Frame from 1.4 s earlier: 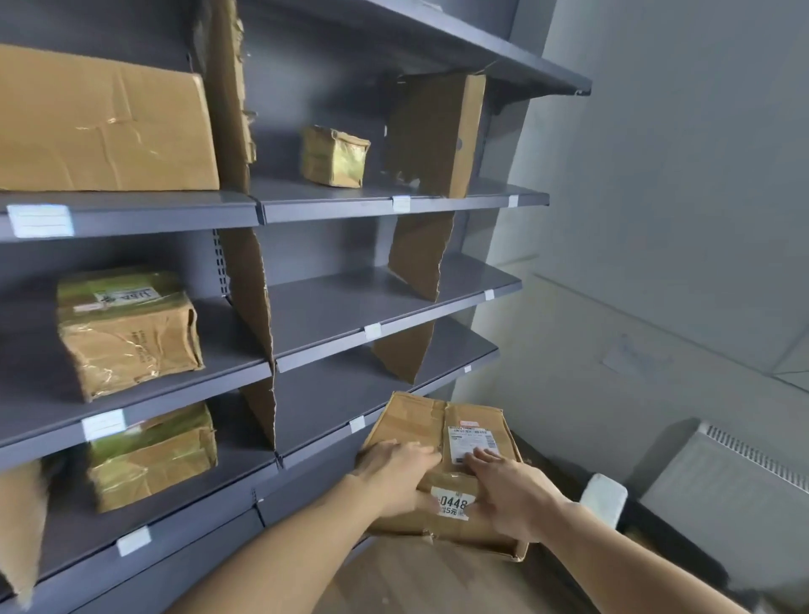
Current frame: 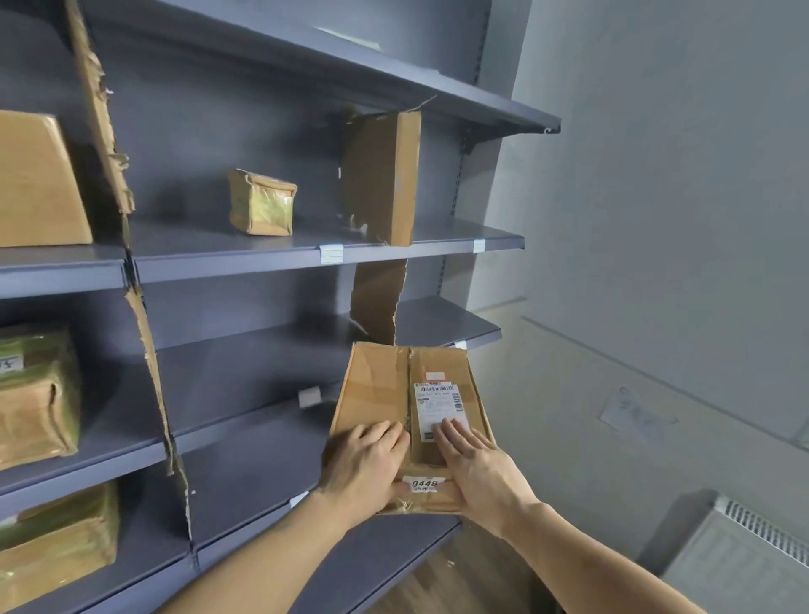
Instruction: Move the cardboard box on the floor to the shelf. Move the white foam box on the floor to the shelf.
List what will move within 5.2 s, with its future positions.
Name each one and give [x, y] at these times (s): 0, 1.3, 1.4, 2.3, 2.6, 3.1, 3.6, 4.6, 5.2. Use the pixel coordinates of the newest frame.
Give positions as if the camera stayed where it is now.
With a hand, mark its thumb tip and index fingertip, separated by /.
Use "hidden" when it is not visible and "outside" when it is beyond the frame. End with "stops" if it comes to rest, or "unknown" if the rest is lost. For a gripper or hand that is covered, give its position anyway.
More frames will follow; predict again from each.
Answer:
brown cardboard box labeled 0448: [407, 428] [264, 352] [265, 352] [264, 345] [271, 350] [271, 350] hidden hidden hidden
white foam box: [605, 602] [605, 602] [605, 602] [605, 602] [605, 602] [605, 602] [605, 602] [623, 590] [601, 611]
left hand: [402, 530]/[395, 465] [284, 388]/[266, 356] [283, 388]/[265, 357] [294, 377]/[277, 334] [320, 390]/[326, 390] [447, 493]/[458, 479] [661, 546]/[661, 534] [652, 567]/[646, 560] [638, 594]/[610, 560]
right hand: [435, 498]/[439, 432] [306, 373]/[299, 336] [301, 359]/[291, 323] [314, 358]/[314, 316] [370, 382]/[377, 348] [561, 493]/[563, 489] [759, 595]/[777, 596] [683, 605]/[689, 603] outside

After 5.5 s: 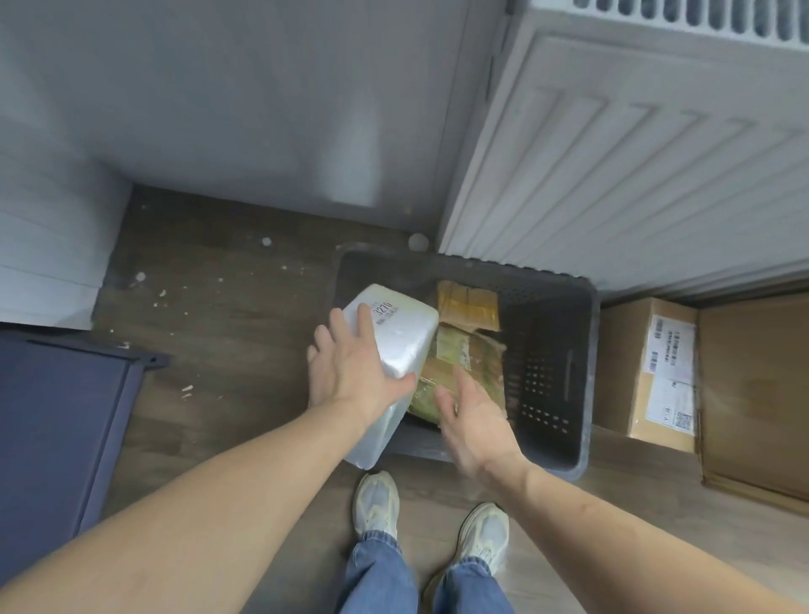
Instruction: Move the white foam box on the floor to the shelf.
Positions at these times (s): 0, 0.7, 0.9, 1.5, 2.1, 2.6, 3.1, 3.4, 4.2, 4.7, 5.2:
white foam box: [386, 372] [412, 359] [418, 360] [442, 320] hidden hidden hidden hidden hidden hidden hidden
left hand: [416, 370]/[363, 301] [420, 435]/[476, 318] [410, 446]/[486, 337] [390, 538]/[375, 218] unknown
right hand: [439, 385]/[456, 363] [470, 413]/[501, 302] [471, 435]/[498, 300] [543, 520]/[649, 247] unknown

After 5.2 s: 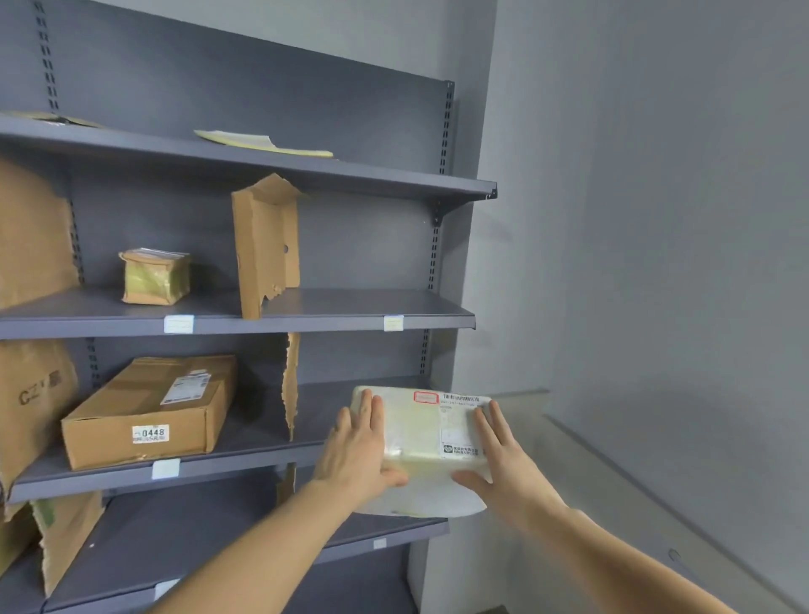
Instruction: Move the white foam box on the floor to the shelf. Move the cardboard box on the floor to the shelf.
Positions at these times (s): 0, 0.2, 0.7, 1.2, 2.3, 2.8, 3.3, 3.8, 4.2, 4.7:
white foam box: [420, 451] [415, 430] [394, 320] [381, 279] stops
left hand: [410, 469]/[377, 386] [404, 449]/[371, 370] [386, 326]/[355, 268] [374, 277]/[347, 244] [369, 263]/[349, 234] [372, 293]/[374, 282] unknown
right hand: [456, 467]/[477, 396] [450, 443]/[468, 379] [429, 321]/[443, 279] [406, 270]/[414, 241] [396, 259]/[408, 239] [404, 281]/[419, 255] [419, 362]/[437, 344] [529, 484]/[558, 468] outside outside

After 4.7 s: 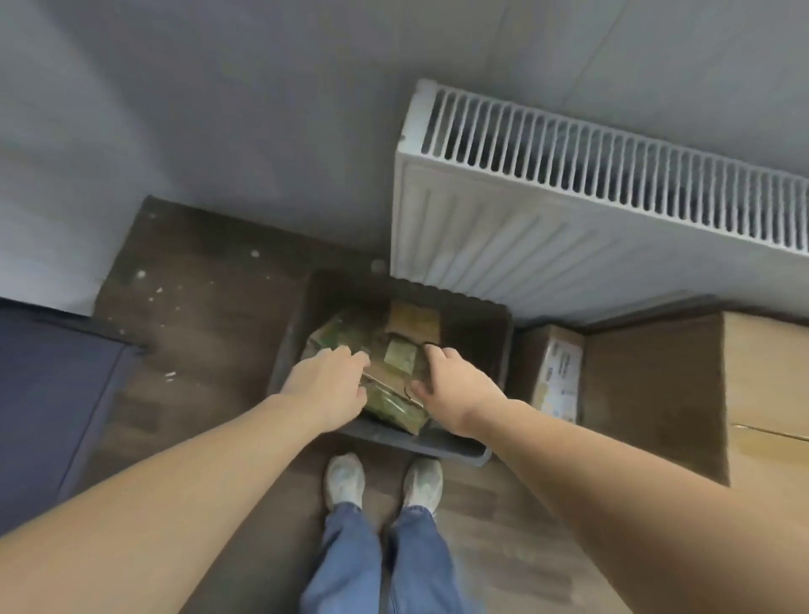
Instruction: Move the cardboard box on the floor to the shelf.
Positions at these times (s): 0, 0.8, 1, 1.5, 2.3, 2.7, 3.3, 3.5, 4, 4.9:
flat green-printed taped cardboard box: [377, 367] [370, 363] [370, 362] [375, 371] [399, 320] hidden hidden hidden hidden hidden
left hand: [363, 380]/[367, 360] [348, 389]/[368, 346] [361, 379]/[374, 343] [371, 352]/[377, 339] [300, 315]/[310, 179] unknown
right hand: [412, 378]/[426, 347] [376, 408]/[387, 365] [372, 416]/[389, 363] [401, 399]/[400, 348] [452, 354]/[472, 264] unknown

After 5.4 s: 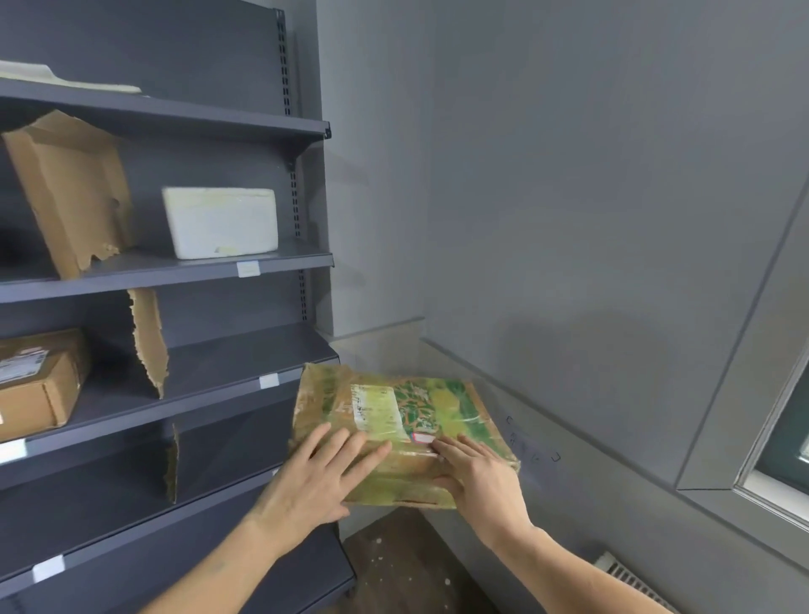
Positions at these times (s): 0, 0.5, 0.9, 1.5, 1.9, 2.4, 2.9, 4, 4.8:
flat green-printed taped cardboard box: [398, 433] [402, 406] [408, 405] [374, 494] [378, 512] [481, 547] [532, 438] [353, 495] [119, 565]
left hand: [338, 520]/[378, 437] [341, 497]/[358, 426] [359, 500]/[366, 429] [392, 442]/[357, 359] [402, 414]/[397, 410] [451, 508]/[446, 513] [456, 364]/[454, 375] [325, 552]/[316, 466] outside/[80, 527]
right hand: [435, 484]/[431, 444] [445, 473]/[440, 428] [450, 459]/[447, 418] [451, 466]/[425, 461] [435, 483]/[416, 483] [504, 511]/[500, 496] [546, 531]/[577, 451] [405, 583]/[391, 499] [169, 586]/[158, 505]

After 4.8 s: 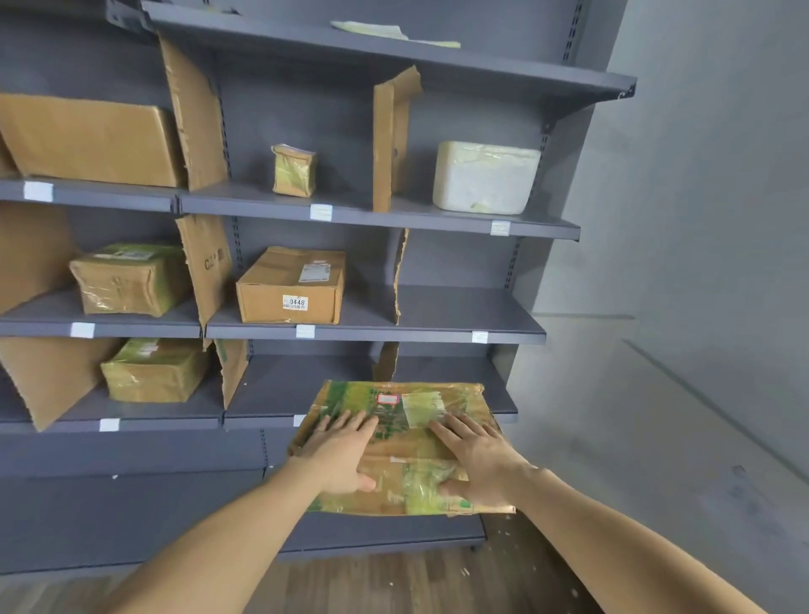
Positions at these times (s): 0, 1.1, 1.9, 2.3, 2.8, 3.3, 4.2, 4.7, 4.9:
flat green-printed taped cardboard box: [402, 447] [519, 385] [484, 305] [473, 293] [466, 287] [465, 286] hidden hidden hidden
left hand: [377, 478]/[377, 406] [506, 408]/[497, 359] [474, 323]/[467, 285] [464, 311]/[457, 278] [460, 307]/[450, 271] [462, 289]/[461, 276] outside outside outside
right hand: [436, 481]/[430, 413] [554, 416]/[548, 367] [515, 330]/[508, 291] [498, 314]/[494, 282] [492, 311]/[490, 277] [540, 403]/[548, 384] outside outside outside

